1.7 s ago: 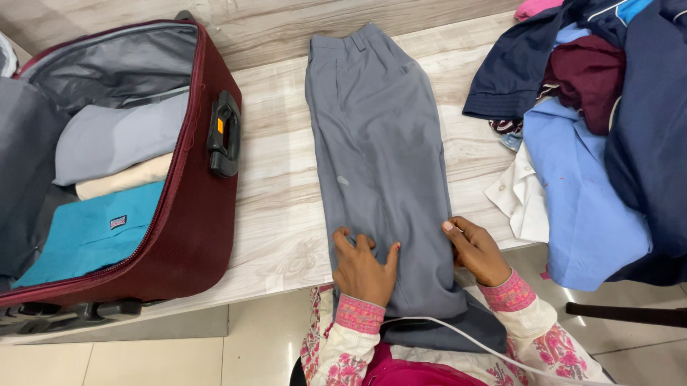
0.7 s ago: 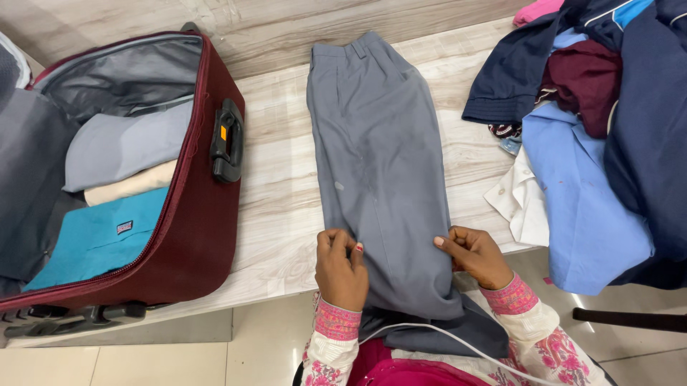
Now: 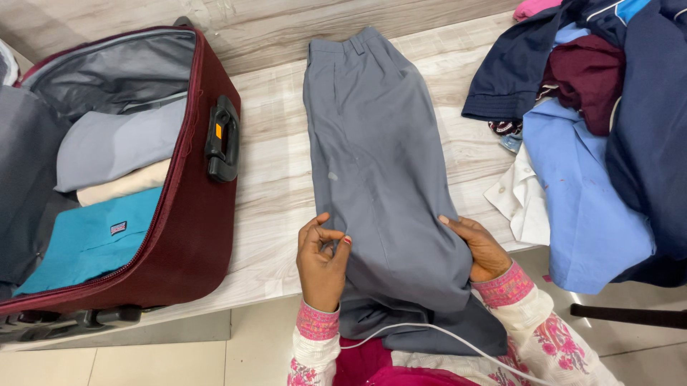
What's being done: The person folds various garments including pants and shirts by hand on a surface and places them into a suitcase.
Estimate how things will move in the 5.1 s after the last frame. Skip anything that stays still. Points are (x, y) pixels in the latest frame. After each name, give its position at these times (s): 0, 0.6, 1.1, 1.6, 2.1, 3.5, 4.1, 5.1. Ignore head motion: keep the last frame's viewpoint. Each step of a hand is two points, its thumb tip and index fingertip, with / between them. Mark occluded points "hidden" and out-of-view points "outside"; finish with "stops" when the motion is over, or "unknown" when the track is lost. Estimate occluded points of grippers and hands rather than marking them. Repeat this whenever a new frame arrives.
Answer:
gray trousers: (382, 184) (375, 187) (390, 177) (399, 179) (395, 187) (394, 166) (396, 155) (393, 169)
left hand: (344, 238)/(340, 236) (338, 249)/(328, 228) (370, 181)/(356, 152) (346, 146)/(342, 132) (371, 241)/(363, 206) (363, 217)/(359, 214) (391, 257)/(395, 237) (356, 171)/(349, 147)
right hand: (444, 219)/(428, 219) (437, 239)/(449, 212) (438, 157)/(424, 136) (438, 129)/(434, 115) (440, 218)/(435, 184) (395, 233)/(406, 215) (382, 212)/(378, 199) (425, 167)/(418, 144)

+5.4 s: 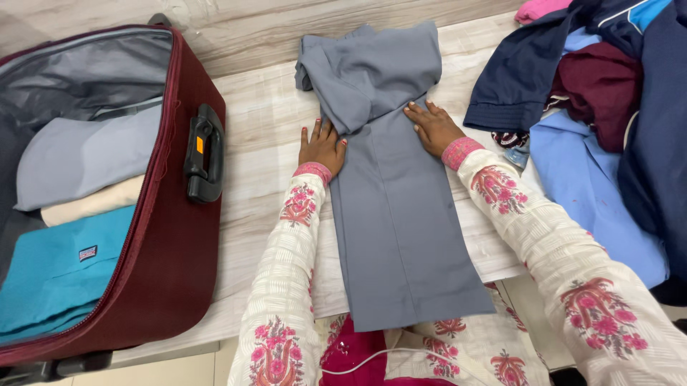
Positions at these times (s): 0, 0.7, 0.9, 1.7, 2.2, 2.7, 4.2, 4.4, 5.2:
gray trousers: (391, 166) (385, 161) (383, 158) (377, 170) (380, 164) (384, 176) (422, 244) (414, 247) (416, 212)
left hand: (344, 141)/(335, 122) (368, 204)/(370, 181) (335, 183)/(329, 163) (327, 266)/(338, 265) (368, 311)/(366, 282) (347, 308)/(343, 284) (423, 354)/(434, 315) (403, 301)/(409, 272) (352, 242)/(367, 229)
right hand: (417, 127)/(406, 110) (395, 177)/(383, 161) (419, 145)/(417, 124) (393, 310)/(363, 272) (409, 247)/(396, 221) (416, 330)/(380, 289) outside/(555, 370) outside (478, 144)/(472, 123)

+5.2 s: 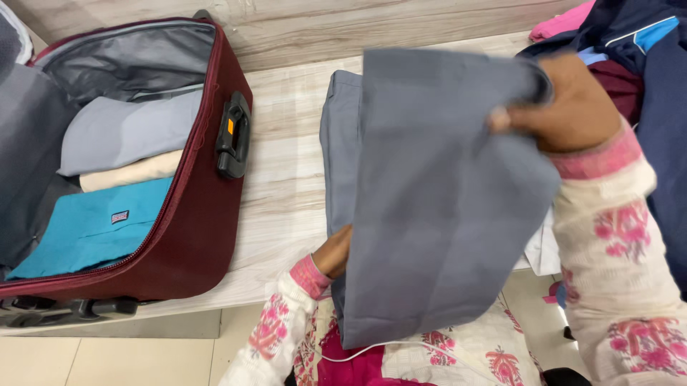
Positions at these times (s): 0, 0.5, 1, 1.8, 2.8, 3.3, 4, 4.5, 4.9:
gray trousers: (429, 193) (397, 198) (395, 202) (397, 192) (401, 190) (396, 186) (391, 182) (404, 173) (409, 178)
left hand: (364, 226)/(378, 216) (346, 178)/(363, 187) (352, 145)/(349, 142) (349, 133)/(344, 100) (325, 175)/(333, 153) (329, 254)/(329, 211) (330, 229)/(349, 195) (366, 236)/(358, 183) (353, 212)/(370, 187)
right hand: (492, 127)/(487, 108) (413, 139)/(429, 129) (420, 138)/(411, 118) (415, 101)/(414, 76) (451, 142)/(444, 128) (485, 245)/(478, 199) (429, 225)/(400, 213) (434, 219)/(421, 209) (440, 228)/(436, 222)

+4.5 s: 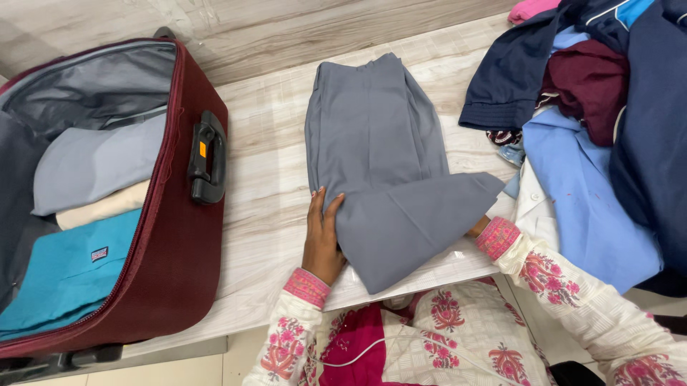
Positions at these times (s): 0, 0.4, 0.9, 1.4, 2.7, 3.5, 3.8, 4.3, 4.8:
gray trousers: (386, 177) (392, 183) (395, 172) (391, 175) (389, 182) (379, 186) (385, 196) (385, 188) (390, 193)
left hand: (356, 244)/(340, 192) (339, 222)/(352, 197) (329, 202)/(333, 207) (332, 254)/(316, 242) (319, 260)/(318, 236) (371, 221)/(362, 184) (324, 235)/(325, 208) (321, 217)/(334, 182) (336, 210)/(342, 186)
right hand: (421, 221)/(408, 212) (428, 229)/(425, 223) (445, 180)/(445, 200) (449, 224)/(453, 182) (474, 212)/(475, 193) (395, 218)/(386, 179) (445, 205)/(429, 183) (446, 185)/(423, 153) (427, 184)/(410, 170)

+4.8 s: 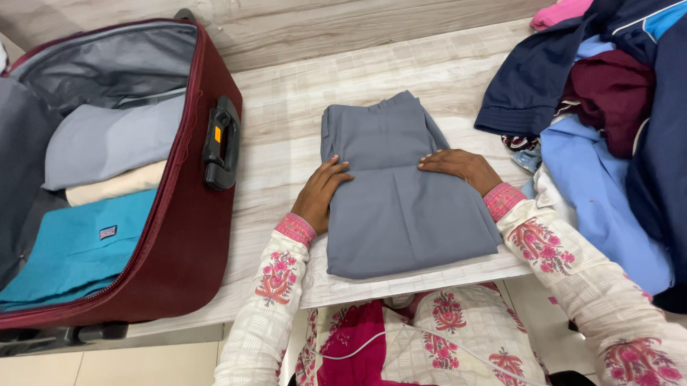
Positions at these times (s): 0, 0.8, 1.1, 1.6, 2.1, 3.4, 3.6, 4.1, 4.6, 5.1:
gray trousers: (399, 188) (382, 153) (380, 150) (381, 152) (414, 177) (380, 206) (379, 208) (367, 201) (84, 106) (90, 196)
left hand: (344, 202)/(351, 177) (353, 205)/(314, 158) (341, 204)/(335, 169) (340, 191)/(334, 179) (374, 168)/(363, 168) (295, 181)/(282, 173) (297, 200)/(279, 199) (317, 221)/(306, 204) outside outside
right hand: (437, 181)/(421, 166) (434, 171)/(458, 124) (437, 185)/(450, 132) (446, 161)/(451, 150) (485, 148)/(482, 117) (450, 141)/(445, 139) (450, 165)/(456, 155) (415, 180)/(417, 157) (160, 93)/(168, 0) (134, 179)/(126, 133)

